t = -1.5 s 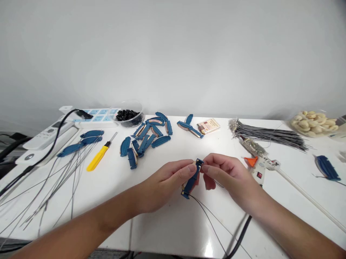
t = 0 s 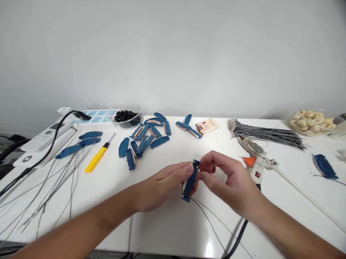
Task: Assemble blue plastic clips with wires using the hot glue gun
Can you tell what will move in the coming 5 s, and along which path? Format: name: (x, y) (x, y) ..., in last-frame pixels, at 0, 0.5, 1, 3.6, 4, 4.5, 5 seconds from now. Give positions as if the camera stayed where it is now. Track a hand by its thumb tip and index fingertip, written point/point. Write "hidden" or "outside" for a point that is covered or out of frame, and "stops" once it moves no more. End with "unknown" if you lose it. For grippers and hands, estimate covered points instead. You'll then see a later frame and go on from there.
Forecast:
blue plastic clip with wires attached: (190, 181) (187, 177) (184, 174) (182, 170) (181, 168) (184, 172) (191, 182)
left hand: (194, 164)/(196, 192) (191, 160)/(193, 187) (189, 160)/(188, 183) (189, 156)/(184, 178) (186, 154)/(184, 177) (189, 158)/(189, 180) (198, 170)/(197, 189)
right hand: (202, 174)/(201, 174) (203, 160)/(199, 166) (290, 124)/(256, 120) unknown

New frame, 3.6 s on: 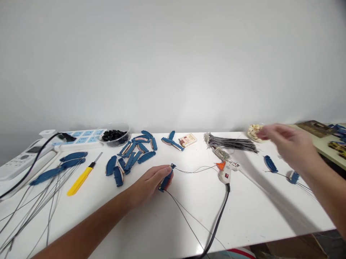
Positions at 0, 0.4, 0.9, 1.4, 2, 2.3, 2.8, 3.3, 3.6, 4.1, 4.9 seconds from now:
blue plastic clip with wires attached: (167, 178) (166, 177) (169, 180) (174, 186) (175, 181) (177, 180) (177, 182) (179, 179) (179, 178) (179, 178) (173, 185)
left hand: (172, 166)/(169, 185) (170, 164)/(169, 184) (172, 167)/(173, 186) (179, 175)/(179, 192) (176, 173)/(176, 190) (178, 175)/(179, 192) (180, 176)/(179, 193) (181, 180)/(178, 192) (181, 180)/(179, 190) (180, 180)/(179, 190) (175, 178)/(172, 193)

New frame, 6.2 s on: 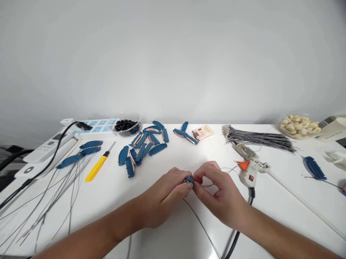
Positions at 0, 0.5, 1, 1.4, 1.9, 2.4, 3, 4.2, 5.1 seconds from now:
blue plastic clip with wires attached: (187, 182) (187, 182) (186, 183) (186, 182) (187, 182) (187, 183) (180, 194) (187, 165) (183, 164)
left hand: (192, 182)/(189, 198) (191, 183)/(186, 199) (192, 184)/(184, 199) (190, 183)/(185, 199) (191, 182)/(183, 199) (191, 184)/(184, 199) (191, 186)/(187, 199) (183, 163)/(194, 174) (181, 163)/(186, 172)
right hand: (196, 183)/(198, 190) (196, 183)/(198, 190) (196, 185)/(197, 191) (195, 185)/(196, 192) (193, 184)/(194, 191) (194, 185)/(196, 191) (194, 188)/(184, 178) (197, 182)/(200, 186) (197, 187)/(194, 189)

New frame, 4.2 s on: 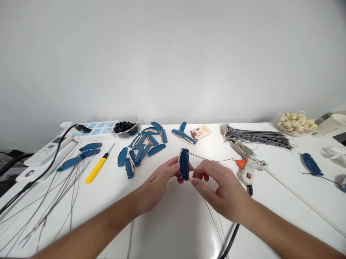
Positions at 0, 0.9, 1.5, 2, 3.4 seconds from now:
blue plastic clip with wires attached: (184, 165) (181, 164) (183, 173) (196, 164) (191, 165)
left hand: (181, 163)/(192, 173) (178, 162)/(183, 172) (184, 180)/(180, 182) (177, 159)/(177, 153) (189, 174)/(190, 163)
right hand: (194, 180)/(197, 185) (195, 185)/(192, 187) (192, 185)/(184, 163) (201, 161)/(196, 160) (196, 166)/(194, 163)

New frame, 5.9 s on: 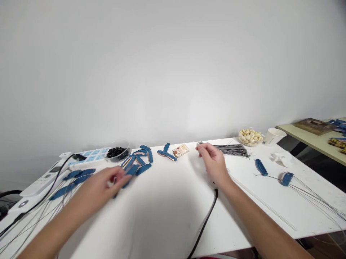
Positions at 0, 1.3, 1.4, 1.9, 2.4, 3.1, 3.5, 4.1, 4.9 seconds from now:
pair of thin dark wires: hidden hidden hidden hidden hidden (215, 145) (215, 145) (218, 141) (241, 109)
left hand: (129, 176)/(119, 183) (179, 187)/(173, 190) stops
right hand: (201, 147)/(196, 151) (208, 147)/(210, 146) (209, 149)/(210, 147) (209, 147)/(211, 146) (208, 149)/(210, 148) (211, 144)/(212, 143) (213, 140)/(213, 140) (215, 138)/(215, 138) (270, 84)/(267, 106)

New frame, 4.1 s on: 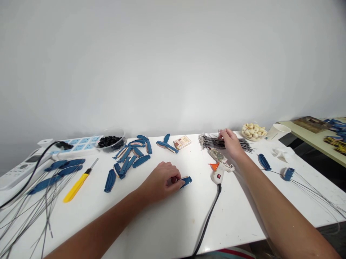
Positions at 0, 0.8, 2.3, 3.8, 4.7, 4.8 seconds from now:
blue plastic clip: (182, 183) (182, 183) (177, 191) stops
pair of thin dark wires: (222, 135) (262, 97) (183, 157) (180, 168) stops
left hand: (182, 182)/(177, 184) (182, 182)/(177, 184) (176, 177)/(175, 177) (175, 170)/(177, 169) (174, 171)/(174, 171) (177, 174)/(176, 169)
right hand: (219, 131)/(218, 131) (309, 66)/(296, 95) (185, 154)/(183, 162) (179, 166)/(177, 177) (182, 170)/(180, 174) (182, 170)/(181, 175)

